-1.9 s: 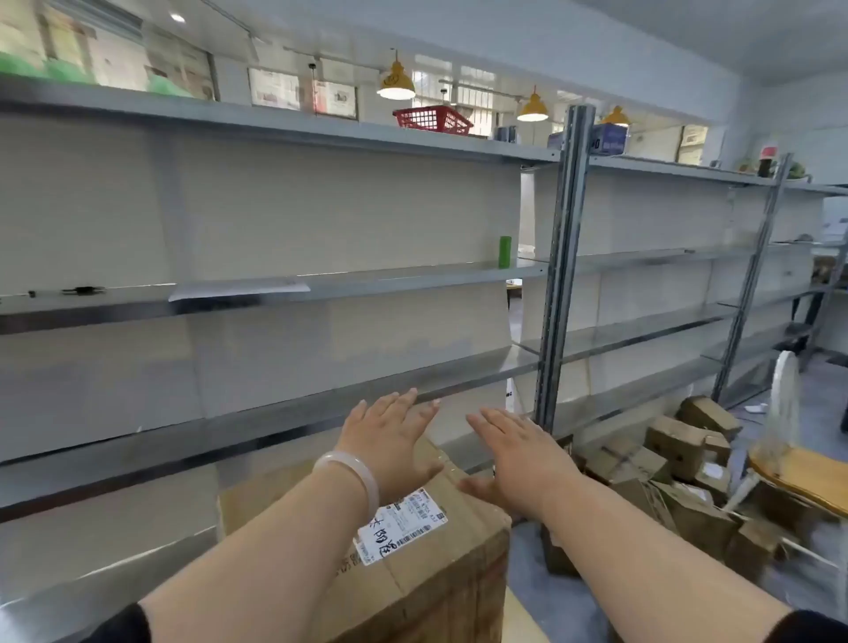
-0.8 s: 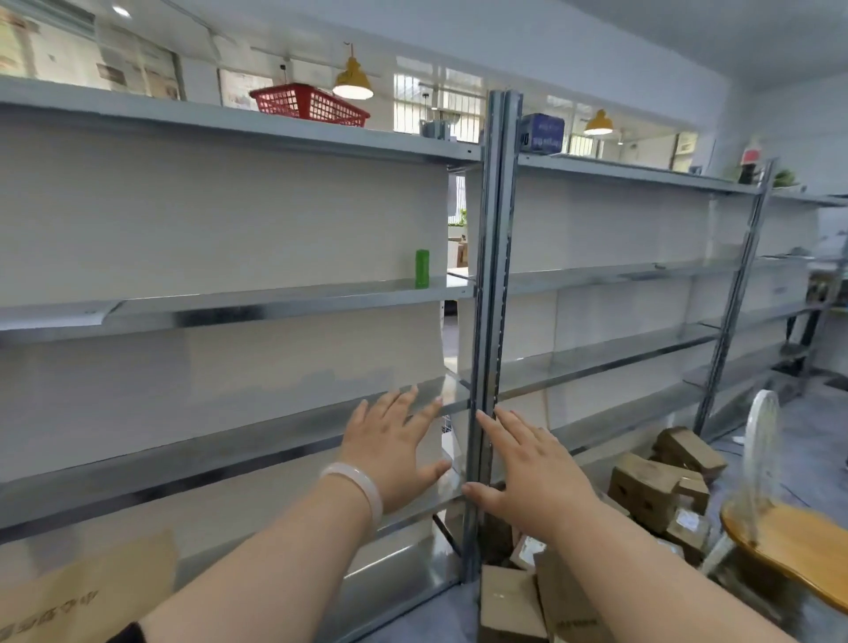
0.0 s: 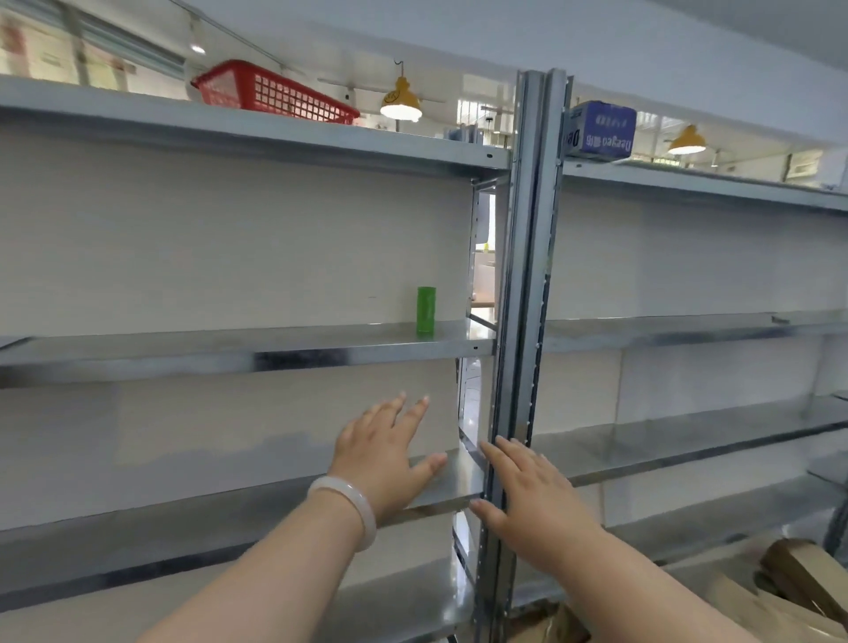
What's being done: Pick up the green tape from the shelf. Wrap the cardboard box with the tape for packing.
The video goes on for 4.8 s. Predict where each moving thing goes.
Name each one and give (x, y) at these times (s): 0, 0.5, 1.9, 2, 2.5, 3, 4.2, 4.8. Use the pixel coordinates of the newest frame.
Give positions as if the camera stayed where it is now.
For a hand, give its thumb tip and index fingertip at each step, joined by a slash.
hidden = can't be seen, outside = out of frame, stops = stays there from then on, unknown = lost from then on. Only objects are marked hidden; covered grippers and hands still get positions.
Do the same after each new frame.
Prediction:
green tape roll: (425, 310) (425, 310) (207, 432) (120, 512) hidden hidden hidden hidden
left hand: (443, 445)/(424, 388) (428, 326)/(419, 298) (192, 437)/(195, 431) (97, 529)/(102, 516) unknown
right hand: (468, 492)/(479, 427) (439, 340)/(444, 308) (223, 430)/(201, 396) (145, 507)/(110, 467) unknown

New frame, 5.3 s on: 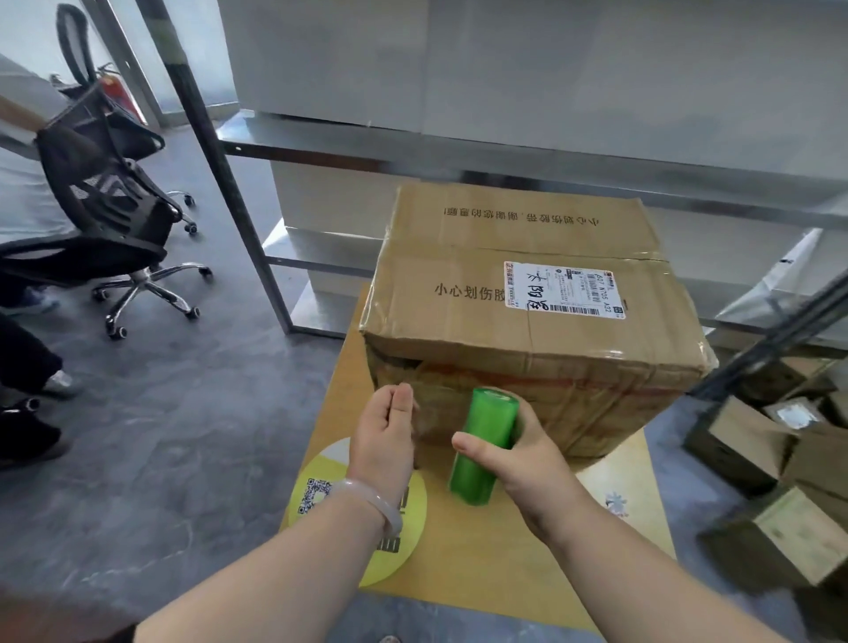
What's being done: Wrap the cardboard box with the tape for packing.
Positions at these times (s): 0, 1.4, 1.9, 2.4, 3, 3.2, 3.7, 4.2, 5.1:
green tape roll: (484, 445) (471, 410) (496, 437) (563, 437) (584, 445) (606, 449) (706, 440) (746, 395) (689, 267)
left hand: (400, 383)/(414, 413) (426, 397)/(386, 362) (440, 372)/(386, 364) (436, 343)/(385, 363) (603, 428)/(511, 426) (626, 430)/(554, 434) (713, 411)/(613, 443) (761, 378)/(672, 397) (697, 248)/(654, 350)
right hand: (448, 442)/(476, 399) (428, 422)/(477, 395) (461, 461)/(481, 425) (541, 457)/(546, 411) (602, 479)/(582, 434) (645, 487)/(617, 426) (782, 471)/(731, 422) (787, 423)/(741, 385) (727, 285)/(700, 268)

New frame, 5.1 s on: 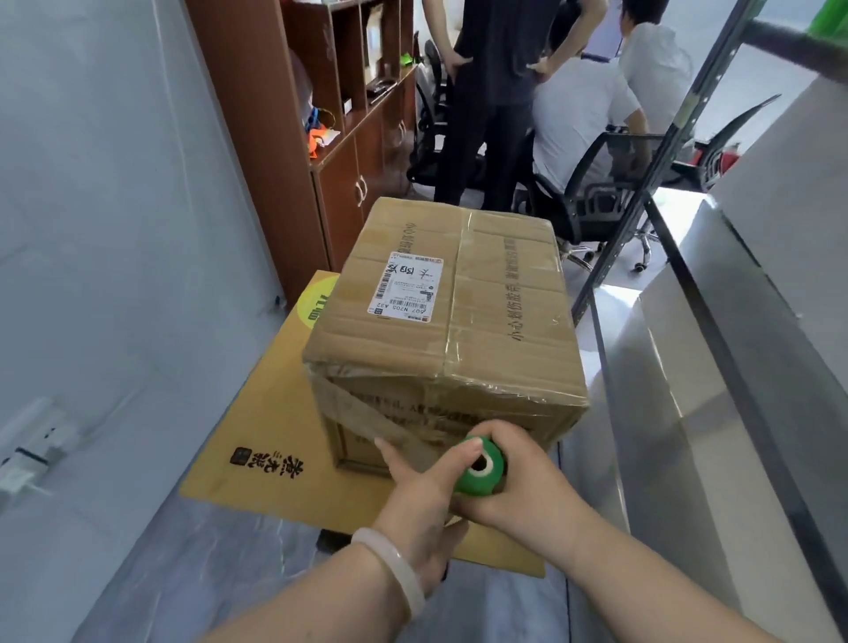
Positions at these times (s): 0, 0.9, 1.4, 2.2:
green tape roll: (478, 468) (472, 453) (438, 470) (393, 501)
left hand: (488, 448)/(382, 430) (483, 427)/(391, 439) (451, 435)/(356, 461) (386, 471)/(329, 495)
right hand: (441, 503)/(460, 454) (483, 477)/(455, 438) (450, 495)/(426, 463) (446, 538)/(369, 487)

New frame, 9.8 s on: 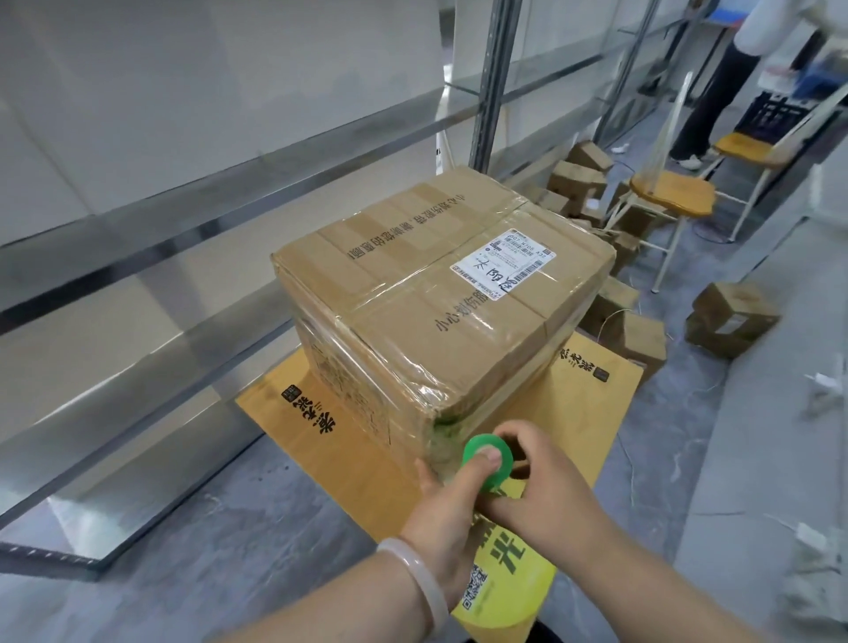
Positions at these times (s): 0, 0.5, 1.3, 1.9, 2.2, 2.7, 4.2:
green tape roll: (485, 465) (503, 459) (540, 440) (570, 404) (586, 385) (610, 342) (541, 262)
left hand: (503, 461)/(433, 447) (535, 455)/(448, 440) (561, 427)/(458, 437) (572, 382)/(515, 438) (599, 359)/(522, 425) (610, 321)/(562, 390) (542, 236)/(554, 313)
right hand: (471, 498)/(485, 450) (515, 484)/(487, 433) (559, 423)/(515, 435) (597, 374)/(564, 391) (591, 358)/(575, 386) (638, 313)/(591, 343) (540, 225)/(541, 250)

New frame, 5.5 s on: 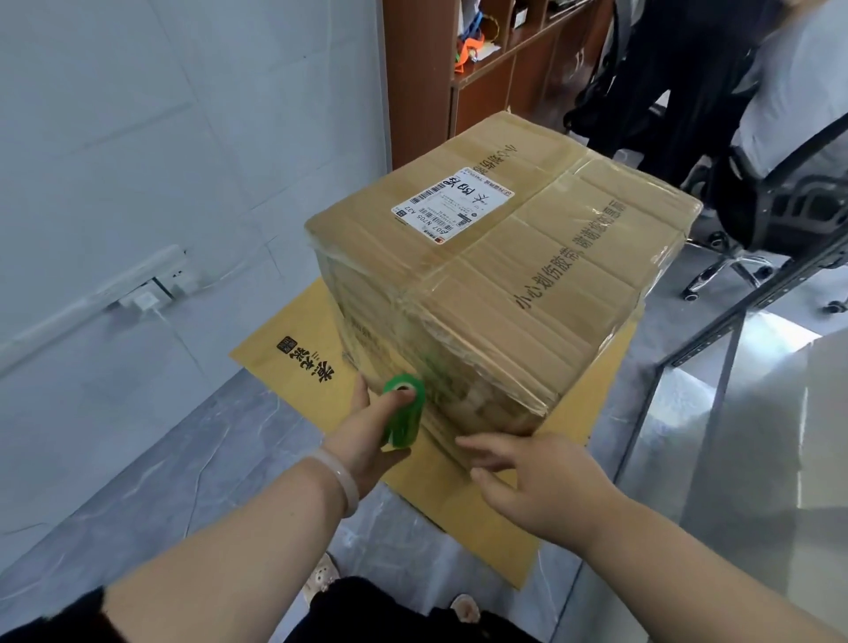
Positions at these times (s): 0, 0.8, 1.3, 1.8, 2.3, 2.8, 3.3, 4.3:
green tape roll: (403, 408) (348, 421) (398, 463) (475, 438) (491, 416) (515, 433) (524, 405) (584, 353)
left hand: (417, 392)/(371, 367) (353, 410)/(341, 385) (413, 452)/(383, 420) (487, 434)/(458, 421) (505, 411)/(477, 414) (539, 417)/(447, 426) (541, 381)/(463, 425) (584, 335)/(531, 374)
right hand: (466, 463)/(447, 426) (364, 436)/(360, 363) (401, 503)/(399, 426) (452, 464)/(456, 417) (503, 425)/(467, 401) (512, 382)/(495, 414) (528, 388)/(494, 394) (620, 343)/(555, 339)

